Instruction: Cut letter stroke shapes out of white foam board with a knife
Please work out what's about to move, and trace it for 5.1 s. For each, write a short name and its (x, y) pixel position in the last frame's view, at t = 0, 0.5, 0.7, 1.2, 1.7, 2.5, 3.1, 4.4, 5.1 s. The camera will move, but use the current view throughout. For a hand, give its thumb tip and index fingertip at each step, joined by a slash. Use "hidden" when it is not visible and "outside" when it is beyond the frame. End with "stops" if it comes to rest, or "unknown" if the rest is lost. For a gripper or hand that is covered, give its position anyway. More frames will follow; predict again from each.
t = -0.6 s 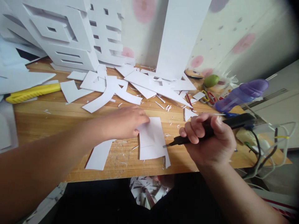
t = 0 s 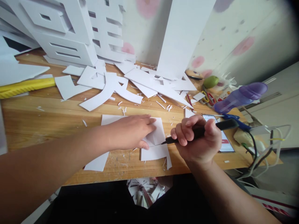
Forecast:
black utility knife: (199, 133) (197, 136) (198, 136) (209, 136) (176, 157) (163, 151) (186, 147) (214, 156) (257, 132)
large angled white foam piece: (131, 132) (132, 132) (132, 131) (132, 132) (130, 129) (126, 126) (133, 121) (132, 124) (134, 132)
small white foam offcut: hidden hidden hidden hidden hidden hidden (157, 145) (169, 148) (186, 113)
right hand: (210, 115)/(195, 128) (208, 118)/(191, 132) (203, 122)/(195, 133) (214, 124)/(207, 134) (170, 156)/(176, 149) (164, 154)/(165, 142) (175, 151)/(175, 149) (190, 154)/(188, 158) (253, 117)/(231, 123)

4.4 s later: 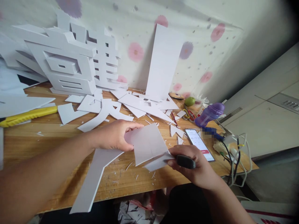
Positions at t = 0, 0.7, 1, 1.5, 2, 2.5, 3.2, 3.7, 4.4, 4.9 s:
black utility knife: (184, 162) (209, 140) (193, 141) (198, 144) (173, 150) (171, 151) (169, 155) (171, 158) (174, 162) (177, 167)
large angled white foam piece: (124, 142) (126, 150) (123, 151) (123, 155) (124, 158) stops
small white foam offcut: (158, 163) (171, 129) stops
left hand: (132, 145)/(144, 126) (137, 153)/(145, 143) (135, 154)/(143, 142) unknown
right hand: (168, 162)/(167, 167) (204, 131)/(195, 136) (181, 134)/(182, 138) (168, 143)/(169, 140) (151, 142)/(153, 138) (149, 142)/(150, 138) (149, 144)/(150, 141) (151, 146)/(151, 143) (152, 149)/(153, 146) (154, 153)/(154, 150)

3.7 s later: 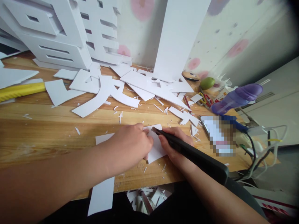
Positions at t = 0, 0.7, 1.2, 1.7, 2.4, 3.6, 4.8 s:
black utility knife: (188, 152) (193, 158) (197, 165) (201, 173) (210, 186) (234, 201) (228, 173)
large angled white foam piece: (129, 149) (129, 149) (130, 149) (130, 150) (130, 150) hidden (137, 142)
right hand: (162, 136)/(162, 133) (163, 140)/(164, 136) (165, 145)/(166, 141) (166, 150)/(168, 146) (171, 156)/(171, 153) (188, 166)/(191, 160) (182, 142)/(186, 132)

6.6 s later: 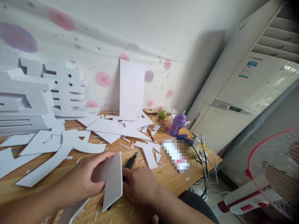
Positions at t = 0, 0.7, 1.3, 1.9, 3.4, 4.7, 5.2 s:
black utility knife: (127, 169) (150, 162) (138, 179) (139, 178) (139, 174) (151, 163) (151, 167)
large angled white foam piece: (102, 175) (102, 181) (102, 197) (101, 200) (119, 148) (123, 178) (125, 183)
left hand: (106, 177)/(115, 156) (103, 186)/(117, 159) (101, 209)/(121, 172) (93, 215)/(122, 180) (121, 182)/(112, 165) (120, 201)/(109, 209) (116, 209)/(107, 220)
right hand: (118, 184)/(120, 175) (150, 175)/(145, 155) (137, 185)/(141, 184) (139, 181)/(142, 180) (132, 165)/(134, 164) (145, 161)/(145, 151) (150, 163)/(147, 153)

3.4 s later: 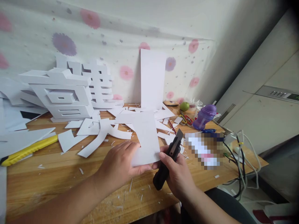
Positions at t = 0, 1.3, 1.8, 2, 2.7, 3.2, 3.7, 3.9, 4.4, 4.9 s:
black utility knife: (168, 161) (178, 153) (178, 156) (186, 163) (181, 157) (174, 164) (173, 169) stops
large angled white foam piece: (146, 136) (150, 162) (152, 166) (152, 167) (154, 170) stops
left hand: (149, 165)/(141, 149) (148, 180)/(140, 185) (146, 186)/(140, 192) (142, 171)/(139, 179) (139, 201)/(149, 179) (143, 200)/(151, 177) (145, 199)/(150, 175) (144, 199)/(150, 176) (145, 199)/(151, 174) (145, 197)/(151, 174)
right hand: (160, 151)/(160, 151) (171, 150)/(169, 141) (176, 152)/(172, 142) (189, 144)/(176, 140) (163, 158)/(160, 152) (158, 162)/(156, 155) (156, 164)/(154, 156) stops

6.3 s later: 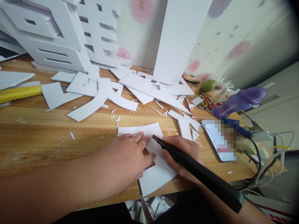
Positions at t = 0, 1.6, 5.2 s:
black utility knife: (194, 167) (205, 182) (226, 214)
right hand: (165, 151)/(162, 142) (172, 162)/(169, 151) (202, 192)/(194, 182)

